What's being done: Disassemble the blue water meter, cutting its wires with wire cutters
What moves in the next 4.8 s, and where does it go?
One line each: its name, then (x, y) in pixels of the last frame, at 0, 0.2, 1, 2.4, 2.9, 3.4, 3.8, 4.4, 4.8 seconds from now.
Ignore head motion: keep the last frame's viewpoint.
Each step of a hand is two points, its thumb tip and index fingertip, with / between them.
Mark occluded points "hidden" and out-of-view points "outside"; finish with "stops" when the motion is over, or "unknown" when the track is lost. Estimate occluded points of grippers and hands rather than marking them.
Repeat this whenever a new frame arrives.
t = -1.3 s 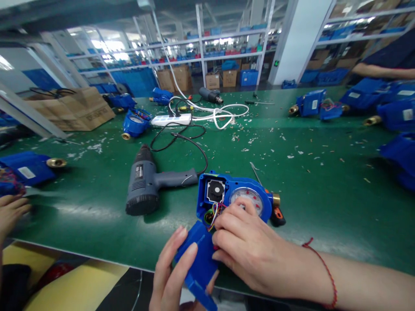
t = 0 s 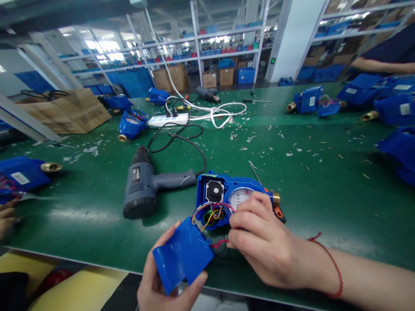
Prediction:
blue plastic meter cover with battery module: (184, 255) (182, 252) (194, 258) (197, 260) (196, 253) (194, 254) (192, 256) (195, 255) (201, 254)
left hand: (201, 260)/(172, 232) (198, 262)/(173, 229) (214, 272)/(183, 247) (209, 269)/(187, 260) (220, 271)/(177, 242) (201, 245)/(184, 230) (204, 246)/(187, 233) (207, 246)/(188, 234) (212, 248)/(191, 234)
right hand: (237, 238)/(233, 245) (238, 234)/(237, 242) (224, 249)/(228, 253) (215, 217)/(215, 222) (215, 228)/(215, 234) (218, 234)/(209, 239) (212, 241)/(212, 239) (216, 234)/(211, 245) (214, 238)/(213, 244)

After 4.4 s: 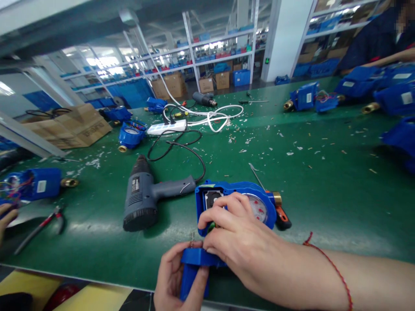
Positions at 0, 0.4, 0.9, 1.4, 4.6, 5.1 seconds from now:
blue plastic meter cover with battery module: (197, 268) (203, 267) (208, 268) (208, 269) hidden (211, 277)
left hand: (209, 258)/(189, 245) (213, 260)/(193, 244) (217, 260)/(197, 240) (216, 261)/(198, 240) unknown
right hand: (216, 244)/(213, 256) (215, 249)/(214, 255) (223, 220)/(216, 227) (234, 260)/(238, 266) (233, 241)/(226, 256) (241, 260)/(228, 243)

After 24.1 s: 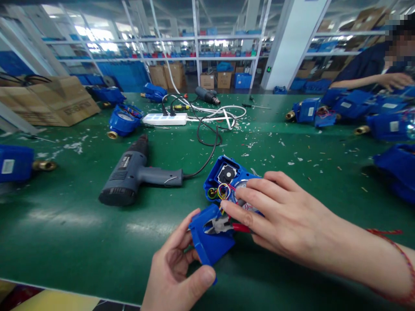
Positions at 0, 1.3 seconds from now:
red-handled wire cutters: (235, 225) (248, 219)
right hand: (241, 218)/(225, 204) (259, 212)/(243, 195)

